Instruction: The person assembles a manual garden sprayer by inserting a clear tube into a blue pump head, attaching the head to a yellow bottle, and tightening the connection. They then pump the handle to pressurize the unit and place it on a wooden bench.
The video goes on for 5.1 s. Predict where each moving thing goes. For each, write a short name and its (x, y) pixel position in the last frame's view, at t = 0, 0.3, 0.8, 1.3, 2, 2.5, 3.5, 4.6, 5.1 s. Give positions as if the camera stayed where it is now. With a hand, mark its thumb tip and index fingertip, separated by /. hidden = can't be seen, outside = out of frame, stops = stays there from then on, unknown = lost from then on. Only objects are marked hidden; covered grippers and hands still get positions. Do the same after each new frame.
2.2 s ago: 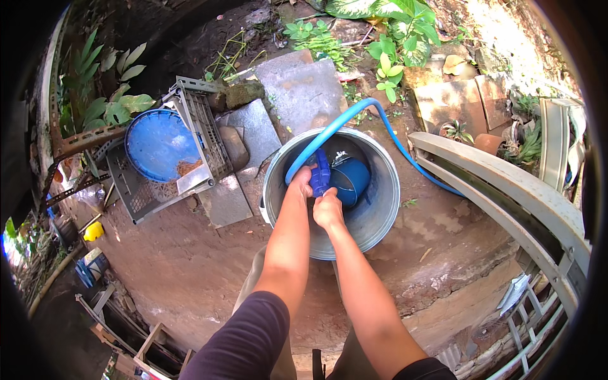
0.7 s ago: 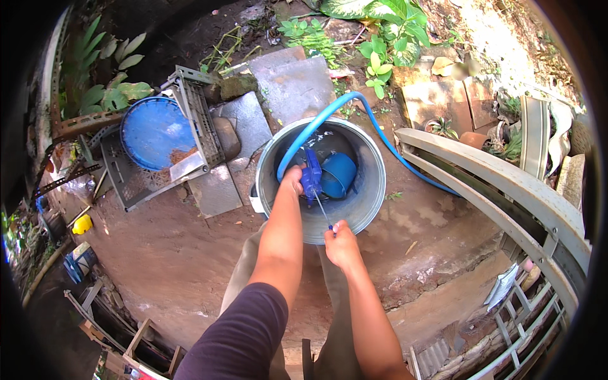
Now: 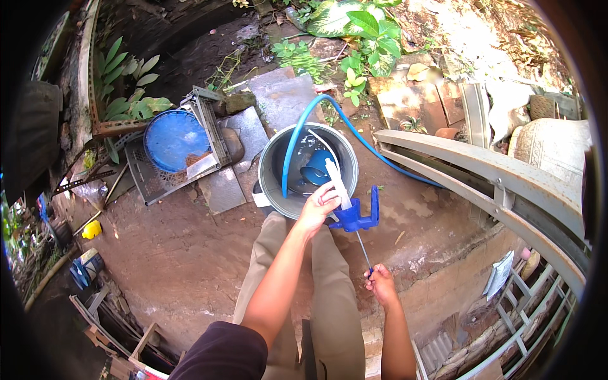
blue sprayer pump head with clear tube: (350, 216) (361, 225) (375, 235) (384, 250) (374, 239) (350, 236) (325, 208) (298, 189) (302, 186)
small blue nozzle cap: (333, 226) (341, 242) (352, 253) (359, 264) (352, 257) (338, 256) (303, 218) hidden hidden
left hand: (340, 199)/(339, 183) (356, 208)/(357, 194) (375, 218)/(378, 208) (384, 232)/(387, 223) (371, 221)/(373, 213) (334, 183)/(329, 175) (321, 198)/(326, 201) (302, 178)/(299, 185) (303, 174)/(303, 186)
right hand: (370, 273)/(375, 271) (378, 277)/(381, 277) (384, 283)/(386, 278) (387, 275)/(388, 267) (382, 285)/(385, 277) (370, 289)/(368, 290) (324, 218)/(329, 227) (305, 201)/(305, 200) (324, 212)/(329, 212)

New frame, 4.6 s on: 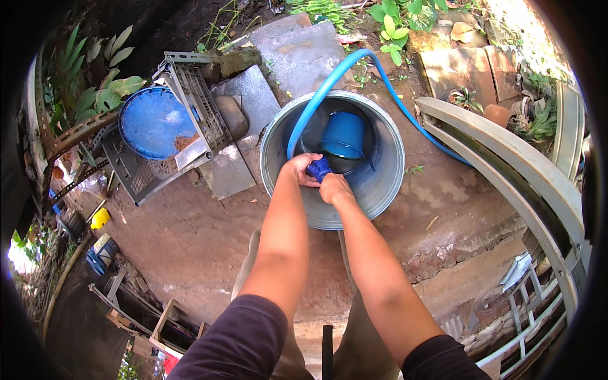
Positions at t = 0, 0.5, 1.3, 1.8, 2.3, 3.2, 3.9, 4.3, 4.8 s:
blue sprayer pump head with clear tube: (319, 170) (325, 168) (375, 230) (411, 267) (419, 282) (414, 301) (404, 303) (408, 303) (403, 310)
small blue nozzle cap: hidden hidden (357, 253) (385, 292) (387, 306) (378, 322) hidden hidden hidden
left hand: (324, 155)/(320, 161) (326, 150)/(325, 162) (370, 231)/(370, 226) (415, 295)/(409, 289) (421, 323)/(414, 314) (410, 333)/(399, 321) (402, 360)/(396, 350) (400, 343)/(392, 334) (404, 355)/(397, 343)
right hand: (328, 187)/(329, 184) (354, 210)/(360, 208) (399, 293)/(402, 287) (403, 307)/(405, 301) (410, 310)/(410, 302) (402, 311)/(408, 304) (389, 302)/(394, 295) (392, 305)/(397, 297) (394, 301)/(397, 295)

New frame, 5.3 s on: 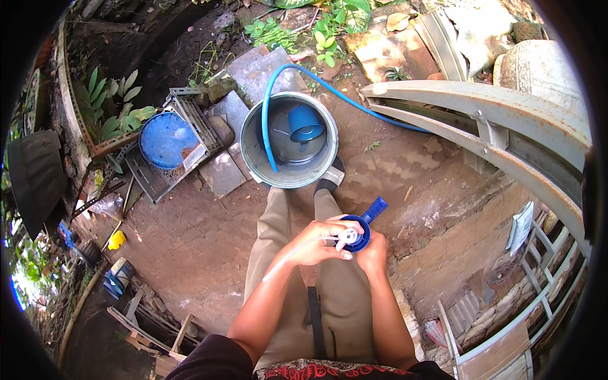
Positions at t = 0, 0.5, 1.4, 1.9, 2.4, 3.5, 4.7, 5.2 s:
blue sprayer pump head with clear tube: (352, 234) (340, 223) (307, 248) (256, 256) (257, 258) (311, 215) (165, 325) (148, 332)
small blue nozzle cap: hidden (329, 253) hidden hidden hidden (312, 193) (148, 315) (136, 326)
left hand: (351, 261)/(340, 249) (337, 243)/(326, 238) (297, 242)/(299, 232) (241, 251)/(250, 234) (243, 236)/(260, 229) (301, 210)/(309, 196) (167, 322)/(162, 320) (152, 335)/(150, 331)
right hand: (355, 235)/(356, 231) (345, 237)/(348, 231) (310, 272)/(324, 274) (266, 287)/(277, 280) (256, 287)/(261, 264) (313, 231)/(320, 225) (152, 324)/(154, 325) (133, 327)/(139, 328)

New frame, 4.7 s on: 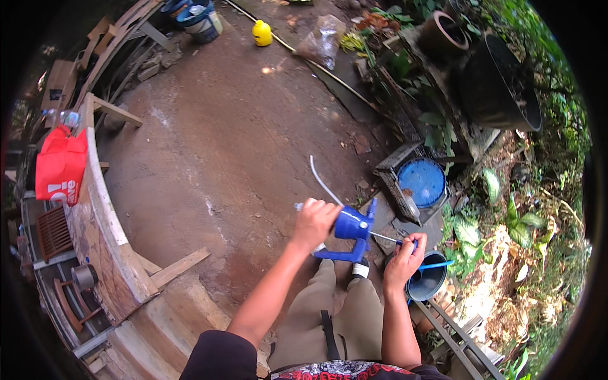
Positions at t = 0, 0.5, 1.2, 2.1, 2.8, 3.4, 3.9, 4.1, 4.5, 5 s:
blue sprayer pump head with clear tube: (352, 225) (315, 171) (237, 30) outside (278, 13) (273, 6) (263, 4) outside stops
small blue nozzle cap: (373, 202) (325, 141) (245, 13) outside (288, 7) outside (265, 0) outside outside outside
left hand: (338, 218)/(342, 209) (289, 166)/(291, 160) (223, 33)/(224, 35) outside (242, 16)/(243, 16) outside (258, 10)/(270, 3) (260, 1)/outside (254, 4)/(268, 2) outside
right hand: (403, 237)/(401, 241) (352, 155)/(350, 169) (259, 8)/(261, 20) outside (290, 7)/(285, 9) (283, 1)/(279, 6) outside/(272, 0) outside outside (264, 2)/(266, 4)

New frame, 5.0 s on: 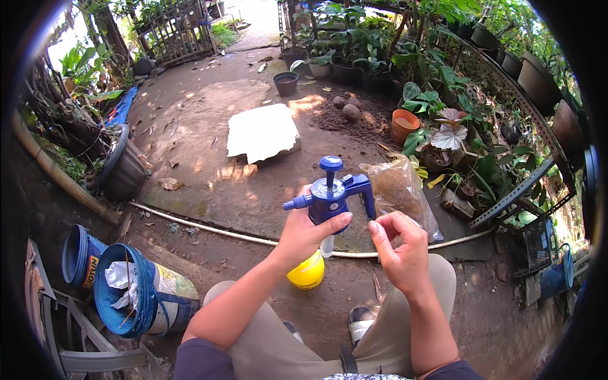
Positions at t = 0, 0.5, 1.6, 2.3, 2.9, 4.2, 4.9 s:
blue sprayer pump head with clear tube: (329, 200) (323, 195) (352, 210) (361, 199) (364, 201) (373, 207) (359, 216)
small blue nozzle cap: (291, 204) (282, 200) (321, 204) (321, 200) (313, 204) (327, 205) (310, 217)
left hand: (351, 216)/(333, 198) (304, 188)/(324, 185) (326, 209)/(314, 197) (321, 205)/(315, 195) (317, 197)/(317, 197) (317, 206)/(328, 193) (333, 219)/(342, 199)
right hand: (373, 227)/(379, 231) (334, 272)/(350, 241) (373, 236)/(363, 255) (378, 224)/(369, 248) (380, 226)/(370, 248) (395, 223)/(390, 258) (384, 229)/(373, 268)

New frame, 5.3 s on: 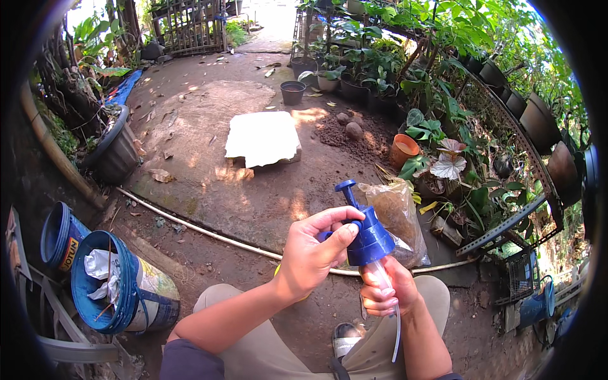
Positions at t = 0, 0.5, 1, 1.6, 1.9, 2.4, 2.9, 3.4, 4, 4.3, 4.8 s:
blue sprayer pump head with clear tube: (368, 237) (376, 240) (372, 230) (372, 224) (385, 221) (383, 224) (380, 224) (379, 223) (376, 222) (374, 225) (339, 222)
small blue nozzle cap: (325, 237) (328, 243) (327, 230) (325, 219) (310, 234) (315, 235) (314, 225) (309, 240) (312, 239) (324, 223) hidden
left hand: (353, 229)/(361, 217) (359, 238)/(367, 217) (364, 237)/(363, 209) (339, 233)/(355, 205) (306, 237)/(333, 223) (308, 243)/(317, 228) (302, 226)/(321, 224) (291, 250)/(310, 229) (295, 250)/(314, 228) (318, 232)/(324, 217) (315, 200)/(328, 205)
right hand: (389, 251)/(376, 284) (390, 252)/(384, 286) (387, 246)/(374, 279) (390, 244)/(375, 274) (400, 240)/(384, 272) (399, 244)/(379, 274) (396, 245)/(375, 275) (394, 245)/(375, 275) (393, 243)/(373, 275) (386, 245)/(369, 275) (360, 263)/(339, 256)

